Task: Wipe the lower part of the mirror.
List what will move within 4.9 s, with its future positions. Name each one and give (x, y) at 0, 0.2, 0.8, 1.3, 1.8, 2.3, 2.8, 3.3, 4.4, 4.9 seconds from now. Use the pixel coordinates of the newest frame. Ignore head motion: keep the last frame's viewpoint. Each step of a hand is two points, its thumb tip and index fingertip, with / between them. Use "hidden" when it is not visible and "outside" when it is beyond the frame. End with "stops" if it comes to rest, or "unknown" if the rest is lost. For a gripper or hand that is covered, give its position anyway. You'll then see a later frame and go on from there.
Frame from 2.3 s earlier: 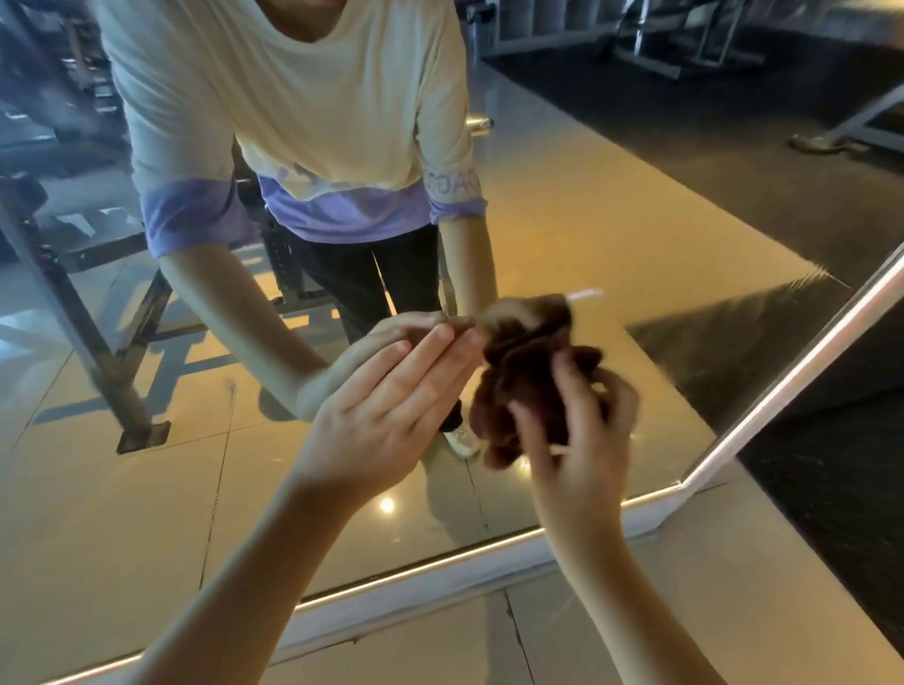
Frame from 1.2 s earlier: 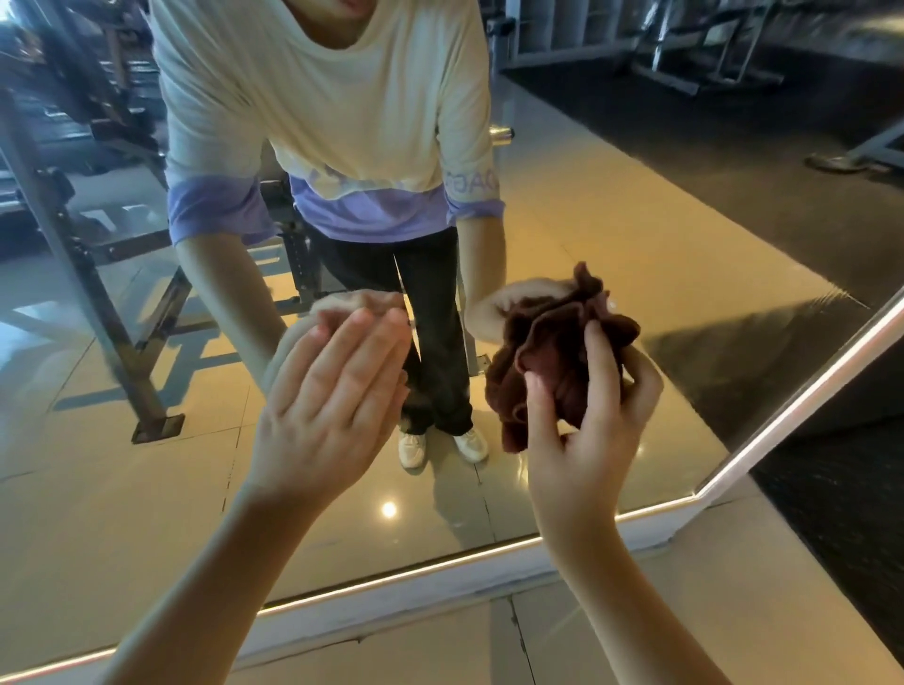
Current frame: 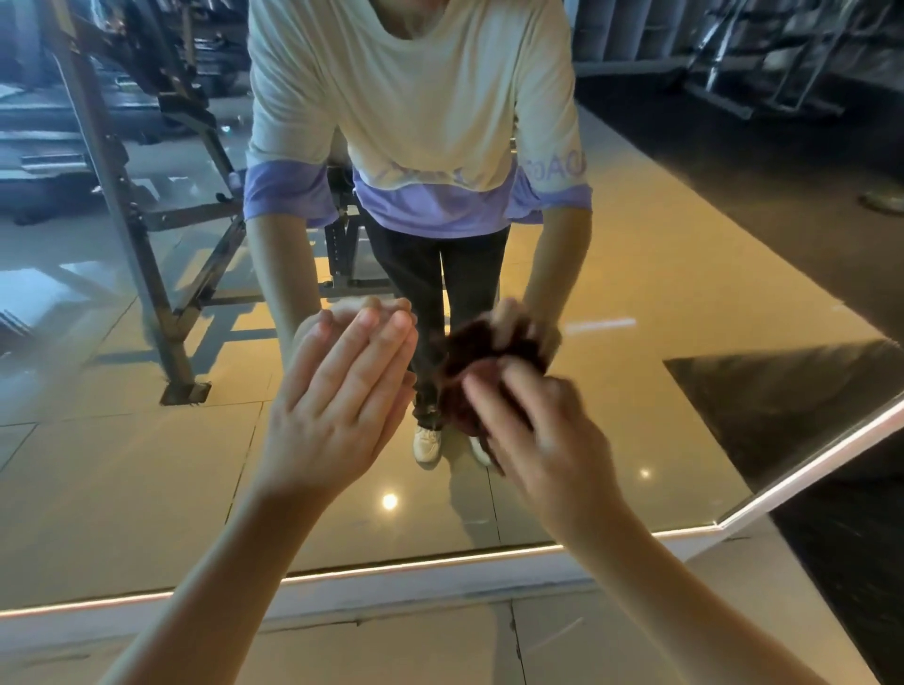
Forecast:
dark brown cloth: (483, 384) (527, 367) (434, 424) (455, 395) (462, 359) (402, 381) (341, 412) (347, 366) (345, 371) (339, 402)
left hand: (396, 367)/(396, 317) (371, 375)/(356, 328) (341, 392)/(334, 350) (331, 394)/(329, 354) (324, 400)/(287, 347) (314, 406)/(286, 354) (232, 412)/(189, 353) (232, 412)/(196, 356) (229, 411)/(198, 360) (228, 412)/(193, 363)
right hand: (498, 398)/(484, 366) (533, 382)/(526, 339) (451, 436)/(431, 413) (469, 405)/(449, 372) (459, 368)/(460, 319) (411, 388)/(396, 350) (354, 411)/(331, 379) (354, 351)/(333, 315) (366, 375)/(319, 346) (364, 412)/(321, 391)

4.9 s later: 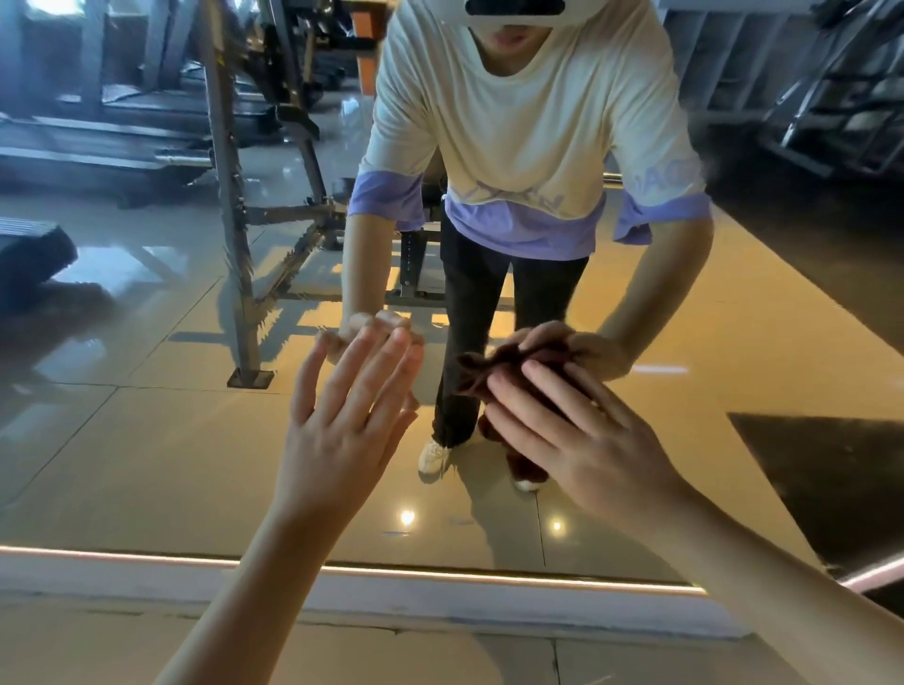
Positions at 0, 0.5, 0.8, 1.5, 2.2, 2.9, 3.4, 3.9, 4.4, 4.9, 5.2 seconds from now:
dark brown cloth: (516, 395) (531, 346) (465, 380) (449, 346) (406, 310) (366, 363) (352, 248) (171, 188) (231, 289) (304, 328) (313, 367)
left hand: (401, 390)/(399, 340) (370, 385)/(322, 311) (361, 388)/(324, 316) (340, 385)/(292, 312) (325, 380)/(254, 297) (300, 370)/(259, 300) (279, 361)/(193, 272) (247, 347)/(170, 260) (233, 346)/(165, 262) (234, 346)/(157, 259) (234, 348)/(155, 263)
right hand: (540, 408)/(499, 382) (529, 352)/(497, 319) (473, 396)/(440, 367) (429, 344)/(413, 318) (420, 321)/(383, 281) (399, 387)/(340, 354) (370, 272)/(322, 217) (174, 198)/(142, 142) (248, 312)/(203, 269) (328, 335)/(269, 292) (333, 394)/(283, 371)

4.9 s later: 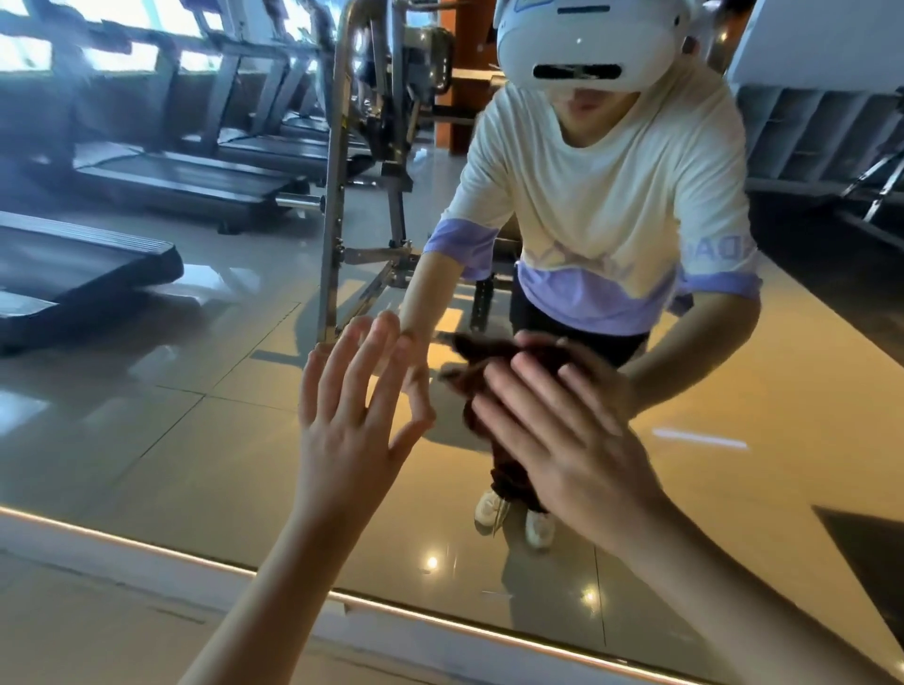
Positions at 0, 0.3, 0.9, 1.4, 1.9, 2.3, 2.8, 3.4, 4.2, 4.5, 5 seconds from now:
dark brown cloth: (511, 404) (495, 433) (503, 399) (457, 345) (398, 373) (371, 362) (321, 383) (313, 377) (261, 380) (241, 363) (166, 336)
left hand: (427, 405)/(396, 331) (424, 407)/(390, 333) (396, 410)/(382, 346) (347, 402)/(308, 333) (342, 396)/(307, 333) (294, 389)/(243, 319) (293, 384)/(246, 316) (266, 384)/(216, 312) (224, 376)/(180, 303) (200, 368)/(147, 293) (167, 355)/(111, 284)
right hand: (528, 411)/(489, 370) (513, 461)/(468, 434) (518, 400)/(493, 360) (467, 368)/(453, 314) (414, 396)/(386, 339) (382, 382)/(359, 324) (334, 398)/(306, 356) (340, 395)/(297, 346) (285, 394)/(258, 353) (268, 385)/(223, 333) (173, 351)/(155, 305)

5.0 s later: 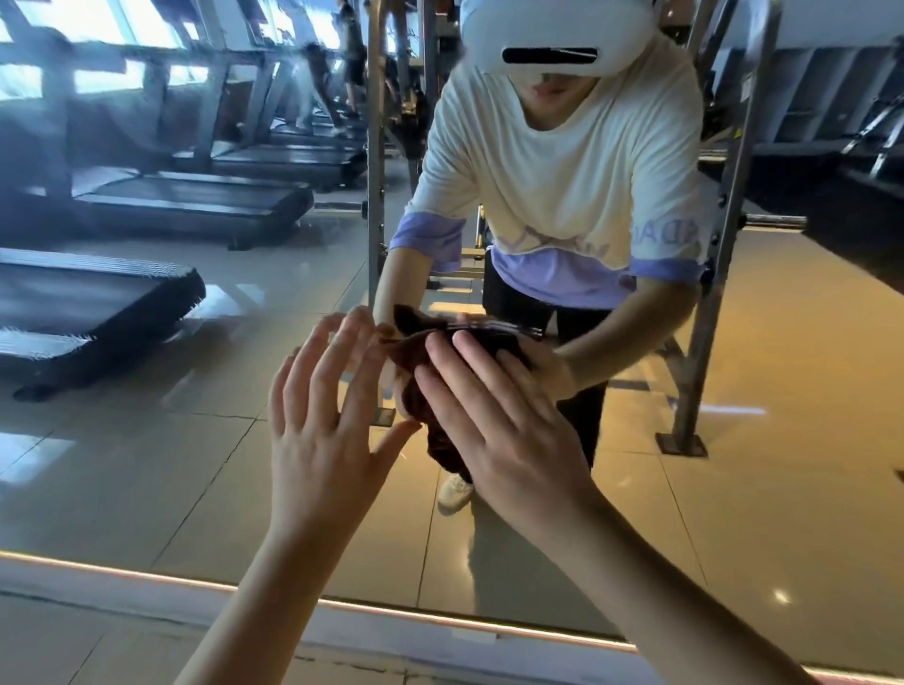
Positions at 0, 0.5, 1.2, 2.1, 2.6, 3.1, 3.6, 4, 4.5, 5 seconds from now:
dark brown cloth: (452, 384) (511, 345) (444, 385) (454, 400) (431, 358) (415, 312) (411, 312) (410, 335) (336, 377) (291, 379)
left hand: (418, 402)/(367, 327) (408, 408)/(358, 323) (399, 397)/(344, 319) (380, 403)/(343, 316) (351, 378)/(302, 302) (311, 379)/(265, 296) (310, 376)/(266, 298) (292, 382)/(263, 308) (255, 376)/(225, 308) (230, 369)/(184, 299)
right hand: (465, 400)/(432, 347) (534, 358)/(508, 305) (460, 400)/(424, 357) (477, 409)/(435, 364) (458, 370)/(417, 320) (439, 334)/(410, 271) (425, 346)/(400, 291) (424, 367)/(405, 303) (349, 392)/(331, 338) (306, 384)/(283, 339)

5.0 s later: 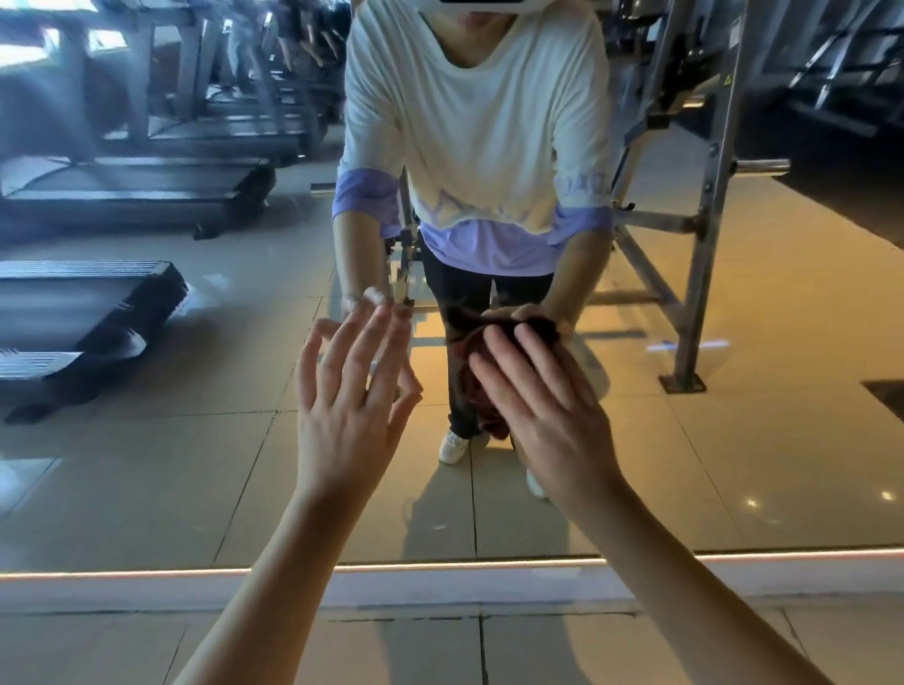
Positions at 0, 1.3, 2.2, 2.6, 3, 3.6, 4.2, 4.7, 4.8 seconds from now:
dark brown cloth: (499, 374) (461, 334) (410, 304) (355, 317) (342, 328) (322, 329) (229, 364) (201, 315) (207, 282)
left hand: (407, 372)/(388, 313) (341, 372)/(292, 305) (313, 378)/(270, 308) (241, 367)/(185, 295) (234, 363)/(184, 296) (205, 366)/(124, 285) (175, 364)/(97, 290) (147, 368)/(71, 300) (146, 368)/(69, 299)
right hand: (514, 377)/(484, 340) (482, 345)/(454, 301) (429, 327)/(401, 275) (377, 334)/(342, 283) (360, 345)/(340, 286) (333, 353)/(323, 288) (235, 374)/(219, 340) (227, 330)/(182, 280) (232, 316)/(189, 246)

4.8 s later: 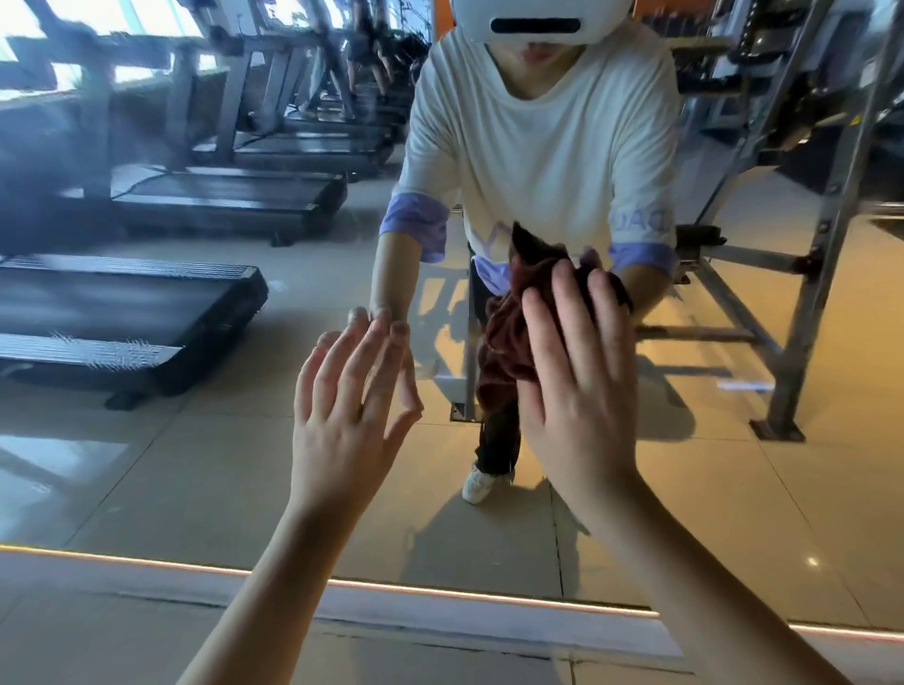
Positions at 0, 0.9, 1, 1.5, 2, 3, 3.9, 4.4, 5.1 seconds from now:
dark brown cloth: (537, 318) (446, 385) (437, 415) (479, 367) (469, 324) (338, 377) (296, 390) (282, 366) (247, 367)
left hand: (411, 390)/(387, 323) (373, 390)/(336, 319) (353, 390)/(311, 316) (355, 387)/(293, 318) (344, 390)/(294, 325) (278, 384)/(218, 314) (237, 386)/(175, 316) (221, 386)/(157, 318) (214, 388)/(155, 320)
right hand: (544, 351)/(538, 284) (454, 405)/(430, 362) (453, 432)/(416, 396) (491, 377)/(473, 332) (476, 350)/(466, 290) (351, 405)/(320, 362) (309, 406)/(280, 367) (296, 378)/(264, 340) (253, 385)/(229, 346)

